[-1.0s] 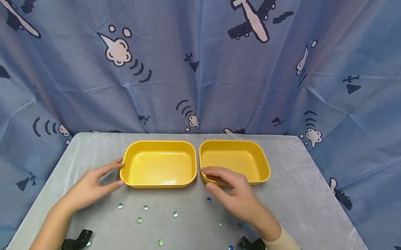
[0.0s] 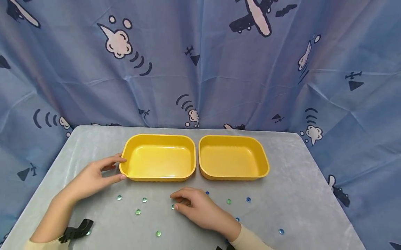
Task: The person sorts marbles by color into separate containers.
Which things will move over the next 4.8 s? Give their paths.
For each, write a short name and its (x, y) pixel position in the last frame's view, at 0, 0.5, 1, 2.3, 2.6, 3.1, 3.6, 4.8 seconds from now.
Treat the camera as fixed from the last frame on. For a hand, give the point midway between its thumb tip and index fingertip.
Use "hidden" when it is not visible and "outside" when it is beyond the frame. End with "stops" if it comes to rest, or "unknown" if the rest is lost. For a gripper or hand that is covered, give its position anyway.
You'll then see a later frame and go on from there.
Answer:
green glass marble: (173, 207) (173, 207) (173, 206) (173, 173) (173, 161) (175, 150) hidden (150, 174)
left hand: (134, 169) (133, 167) (134, 165) (133, 161) stops
right hand: (179, 200) (177, 207) (178, 207) (177, 175) (179, 161) (179, 150) (180, 150) (114, 189)

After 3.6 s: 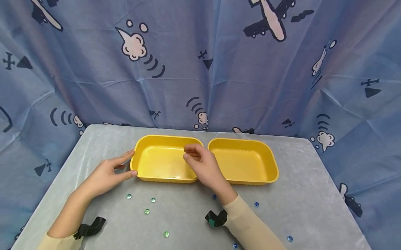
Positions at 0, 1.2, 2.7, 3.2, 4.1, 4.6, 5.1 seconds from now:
green glass marble: (99, 229) (99, 229) (99, 229) (103, 226) (110, 220) (123, 211) (151, 175)
right hand: (191, 152) (127, 189) (109, 224) (107, 225) (119, 223) (129, 212) (158, 176)

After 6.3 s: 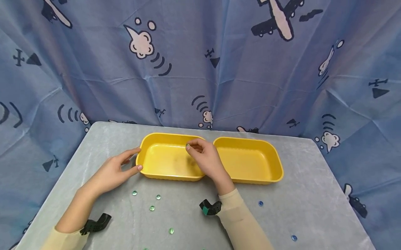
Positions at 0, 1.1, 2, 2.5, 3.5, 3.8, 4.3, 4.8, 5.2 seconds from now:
green glass marble: (188, 145) (178, 174) (178, 174) (178, 174) (178, 174) hidden hidden hidden hidden
green glass marble: (134, 193) (134, 193) (134, 193) (134, 193) (138, 203) (138, 203) (138, 203) (137, 195) (144, 182)
right hand: (193, 146) (182, 152) (146, 187) (140, 193) (144, 203) (144, 204) (143, 203) (143, 196) (149, 183)

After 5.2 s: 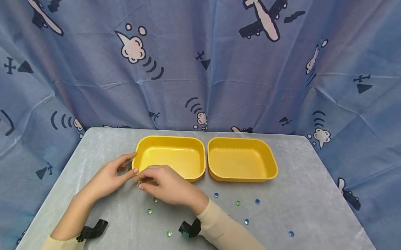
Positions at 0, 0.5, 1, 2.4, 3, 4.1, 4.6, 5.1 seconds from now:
green glass marble: (139, 184) (153, 163) (165, 152) (180, 164) hidden hidden hidden hidden
right hand: (144, 184) (159, 164) (171, 153) (188, 143) (185, 144) (165, 175) (157, 194) (159, 199)

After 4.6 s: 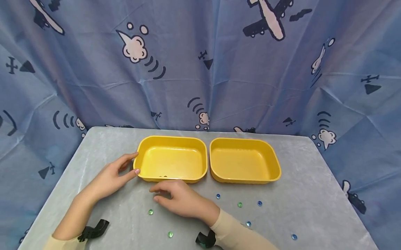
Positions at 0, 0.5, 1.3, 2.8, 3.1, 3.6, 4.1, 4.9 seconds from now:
green glass marble: (156, 201) (156, 201) (157, 201) (157, 189) (166, 173) (177, 161) (183, 155) (189, 151)
right hand: (159, 195) (160, 200) (162, 203) (162, 190) (171, 174) (182, 162) (189, 156) (194, 151)

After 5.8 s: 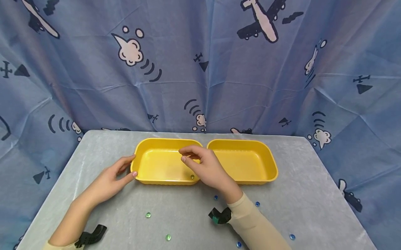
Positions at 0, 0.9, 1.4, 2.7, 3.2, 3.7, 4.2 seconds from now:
right hand: (188, 156) (175, 168) (166, 178) (149, 205) (151, 209) (153, 213) (154, 215)

